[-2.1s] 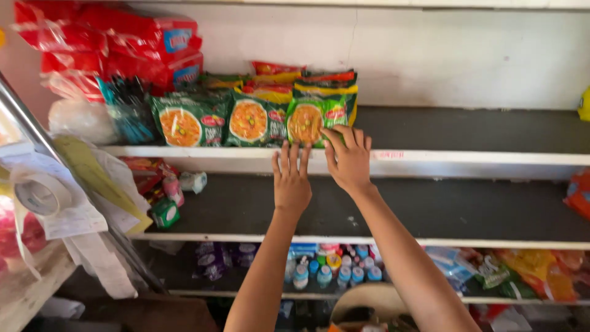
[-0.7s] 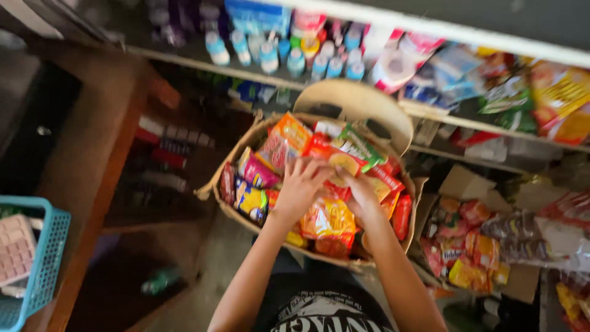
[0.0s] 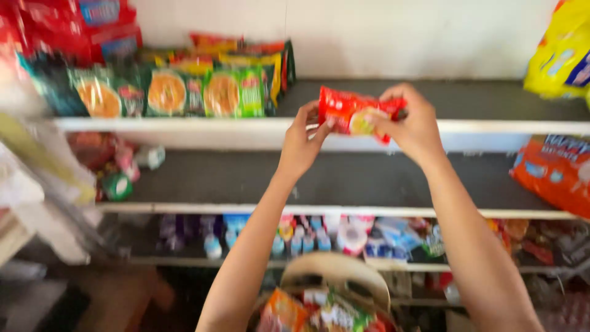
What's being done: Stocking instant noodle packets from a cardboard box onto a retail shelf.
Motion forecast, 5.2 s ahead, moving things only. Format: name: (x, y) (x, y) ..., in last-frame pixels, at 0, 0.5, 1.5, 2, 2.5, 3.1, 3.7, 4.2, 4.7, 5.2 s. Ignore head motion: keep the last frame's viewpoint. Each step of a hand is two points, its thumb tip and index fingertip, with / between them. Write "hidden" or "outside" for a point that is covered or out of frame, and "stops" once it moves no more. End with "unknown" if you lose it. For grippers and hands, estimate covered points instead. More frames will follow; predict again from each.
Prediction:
small red noodle packet: (360, 114) (338, 66) (317, 90) (317, 81) hidden hidden hidden hidden (310, 62) (310, 62)
yellow Xtra Big noodle packet: outside outside outside outside outside (323, 317) (304, 270) (298, 260) (354, 129) (357, 50)
left hand: (331, 122)/(320, 103) (333, 109)/(304, 94) (315, 116)/(310, 90) (322, 96)/(322, 76) (315, 218)/(322, 202) (312, 326)/(299, 310) (286, 292)/(284, 288) (269, 285)/(282, 269) (310, 166)/(300, 142) (330, 110)/(318, 101)
right hand: (370, 118)/(384, 101) (344, 70)/(344, 66) (326, 81)/(337, 67) (331, 46)/(318, 39) (364, 224)/(355, 216) (338, 319)/(344, 301) (357, 283)/(345, 283) (325, 260)/(316, 257) (360, 155)/(367, 143) (357, 62)/(372, 54)

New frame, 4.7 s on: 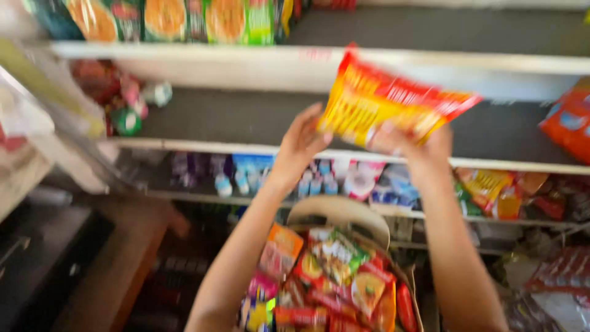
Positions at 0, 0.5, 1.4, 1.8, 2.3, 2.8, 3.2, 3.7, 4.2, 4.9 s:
yellow Xtra Big noodle packet: (392, 104) outside (336, 1) outside stops
maroon Xtra Big noodle packet: (300, 319) (300, 319) (300, 319) (300, 319) (300, 319) (300, 319) (306, 291) (308, 202) (412, 1) (334, 14)
left hand: (327, 137)/(317, 108) (356, 69)/(342, 55) (334, 57)/(327, 48) (330, 40)/(332, 24) (272, 264)/(273, 249) (266, 277)/(264, 266) (278, 267)/(271, 255) (281, 199)/(275, 190) (349, 55)/(332, 20) (353, 62)/(328, 38)
right hand: (388, 129)/(398, 114) (398, 6)/outside (335, 33)/(321, 7) (371, 89)/(361, 78) (319, 233)/(313, 230) (280, 253)/(278, 243) (298, 275)/(299, 259) (318, 198)/(316, 186) (396, 19)/(422, 4) (331, 21)/outside

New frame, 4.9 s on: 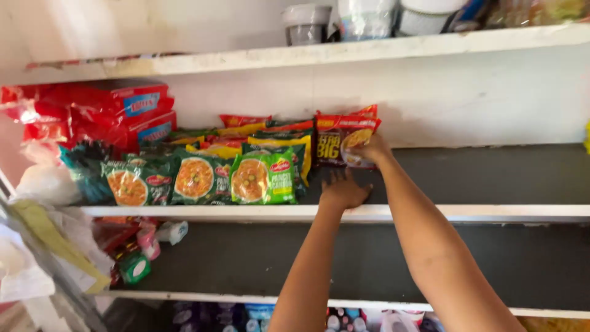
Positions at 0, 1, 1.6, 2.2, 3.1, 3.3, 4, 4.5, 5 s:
maroon Xtra Big noodle packet: (346, 141) hidden hidden hidden (320, 96) (320, 96) (320, 96) hidden hidden
red Xtra Big noodle packet: outside outside outside outside (365, 114) (347, 123) (327, 90) stops
left hand: (372, 185)/(345, 164) (363, 322)/(369, 307) outside outside (352, 160)/(332, 151) (353, 169)/(328, 152) (351, 159)/(344, 147) outside/(352, 307) outside
right hand: (346, 149)/(356, 132) outside/(435, 323) outside outside/(397, 326) (369, 119)/(379, 107) (353, 130)/(358, 119) (367, 136)/(361, 125) (405, 313)/(396, 300) outside

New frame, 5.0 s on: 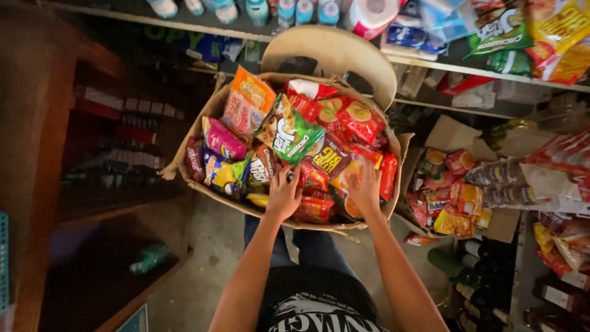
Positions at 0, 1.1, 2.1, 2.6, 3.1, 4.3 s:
maroon Xtra Big noodle packet: (326, 160) (344, 78) outside outside hidden hidden
yellow Xtra Big noodle packet: (354, 173) (354, 173) (354, 173) (354, 173) (354, 173) (343, 147)
left hand: (300, 191)/(298, 164) (319, 92)/(303, 37) outside outside outside (307, 134)/(309, 127)
right hand: (350, 177)/(359, 156) (408, 120)/(449, 73) outside outside (452, 46)/(456, 10) (382, 141)/(375, 128)

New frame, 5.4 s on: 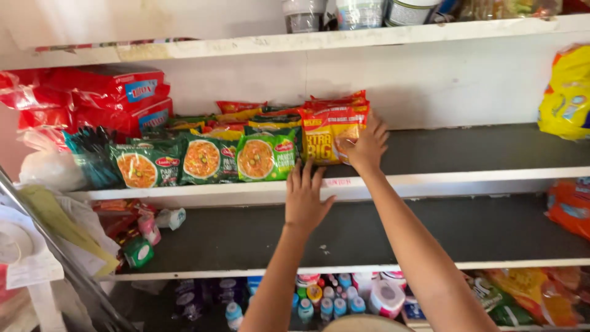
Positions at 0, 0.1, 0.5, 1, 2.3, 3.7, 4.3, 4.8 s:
yellow Xtra Big noodle packet: (334, 135) (333, 134) (321, 105) stops
dark green noodle packet: outside outside outside outside (355, 278) (319, 132) hidden hidden
left hand: (335, 197)/(322, 167) (333, 195)/(322, 166) (325, 197)/(318, 160) outside (345, 285)/(335, 263) (300, 202)/(292, 165) outside outside
right hand: (340, 138)/(372, 111) (338, 139)/(353, 111) (353, 166)/(346, 152) outside (375, 277)/(370, 260) (349, 202)/(349, 182) outside outside

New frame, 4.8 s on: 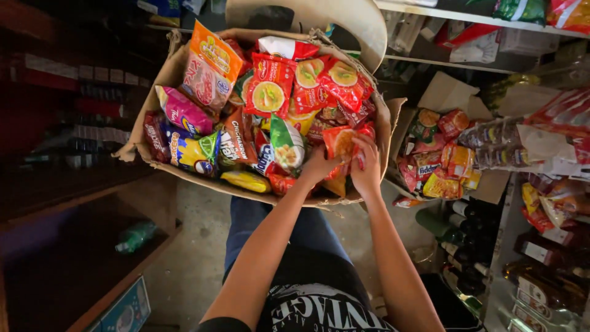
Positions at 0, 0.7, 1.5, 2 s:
orange noodle packet: (342, 148) (332, 41) hidden hidden
left hand: (343, 157)/(332, 144) (308, 47)/outside unknown
right hand: (356, 157)/(355, 138) (347, 46)/(364, 1) unknown

